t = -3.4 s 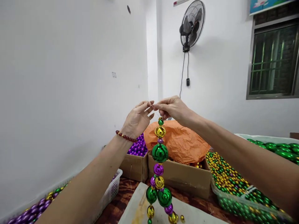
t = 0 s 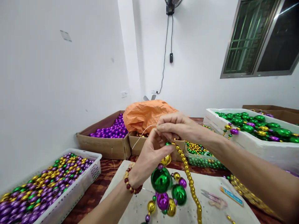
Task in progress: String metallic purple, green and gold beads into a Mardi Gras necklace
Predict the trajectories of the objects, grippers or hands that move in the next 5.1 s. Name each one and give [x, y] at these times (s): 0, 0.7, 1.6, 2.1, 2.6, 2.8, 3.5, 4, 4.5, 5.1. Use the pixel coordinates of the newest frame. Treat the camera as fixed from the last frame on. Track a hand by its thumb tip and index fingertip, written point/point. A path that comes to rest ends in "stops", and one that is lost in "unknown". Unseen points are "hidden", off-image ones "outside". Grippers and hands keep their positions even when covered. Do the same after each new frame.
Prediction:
purple, green and gold bead necklace: [169, 185] [175, 213] outside [173, 222] outside outside outside outside outside outside
left hand: [175, 145]/[171, 139] [166, 168]/[167, 173] [157, 178]/[155, 184] [158, 181]/[156, 187] [158, 183]/[157, 190] [158, 182]/[157, 188] [164, 191]/[162, 197] [161, 201]/[161, 204] [156, 196]/[157, 198] [160, 194]/[158, 193]
right hand: [159, 129]/[168, 138] [160, 157]/[160, 164] [163, 183]/[162, 186] [166, 180]/[166, 183] [165, 183]/[165, 189] [163, 185]/[163, 192] [165, 191]/[161, 191] [169, 193]/[169, 206] [164, 190]/[163, 199] [159, 185]/[157, 192]

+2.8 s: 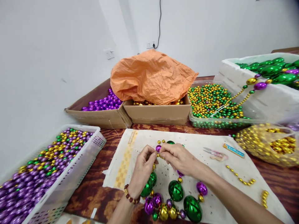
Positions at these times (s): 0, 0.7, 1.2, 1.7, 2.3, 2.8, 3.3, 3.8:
left hand: [157, 152]/[156, 157] [164, 160]/[162, 163] [161, 166]/[162, 168] [156, 163]/[157, 164] [160, 161]/[159, 159] [155, 160]/[153, 162] [155, 163]/[152, 165] [153, 162]/[154, 162]
right hand: [163, 155]/[163, 161] [166, 155]/[162, 155] [169, 159]/[170, 168] [165, 156]/[164, 162] [159, 153]/[157, 158] [160, 161]/[158, 165] [158, 161]/[155, 163] [154, 160]/[153, 162]

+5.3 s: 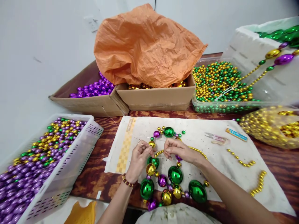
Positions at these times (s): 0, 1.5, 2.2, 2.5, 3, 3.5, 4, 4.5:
pink-handled thread snips: [217, 138] [217, 138] [217, 138] [217, 138] [217, 138] [217, 138] [217, 136] [161, 150]
left hand: [152, 147]/[150, 150] [147, 153]/[145, 155] [142, 152]/[143, 152] [143, 149]/[142, 150] [149, 156]/[148, 159] [150, 150]/[149, 151] [147, 146]/[144, 149] [145, 147]/[144, 150]
right hand: [167, 150]/[168, 152] [151, 149]/[148, 153] [161, 146]/[161, 148] [162, 147]/[162, 149] [158, 155]/[158, 157] [182, 135]/[179, 135] [220, 138]/[217, 136] [168, 150]/[163, 151]

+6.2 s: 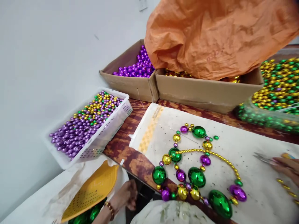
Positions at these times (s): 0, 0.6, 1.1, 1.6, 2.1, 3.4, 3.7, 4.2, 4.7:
blue and orange lighter: [289, 157] [289, 157] [291, 152] [293, 148] [189, 147] hidden hidden hidden hidden

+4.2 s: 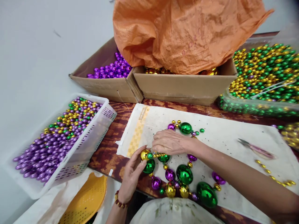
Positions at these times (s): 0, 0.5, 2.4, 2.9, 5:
purple, green and gold bead necklace: [183, 173] [183, 173] [183, 169] [182, 168] outside
left hand: [145, 161]/[144, 147] [145, 160]/[144, 146] [148, 161]/[146, 148] [146, 150]/[144, 139] unknown

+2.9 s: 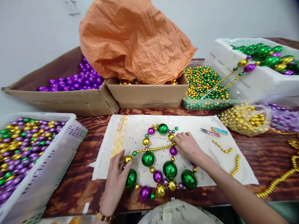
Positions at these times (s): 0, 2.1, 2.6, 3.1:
purple, green and gold bead necklace: [168, 168] [283, 107] outside outside
right hand: [179, 143]/[176, 142] outside/[256, 202] outside outside

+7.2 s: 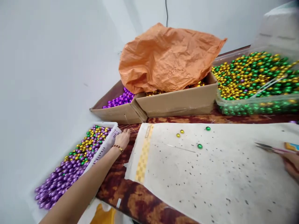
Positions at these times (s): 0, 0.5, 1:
left hand: [128, 135]/[130, 131] [133, 129]/[133, 130] unknown

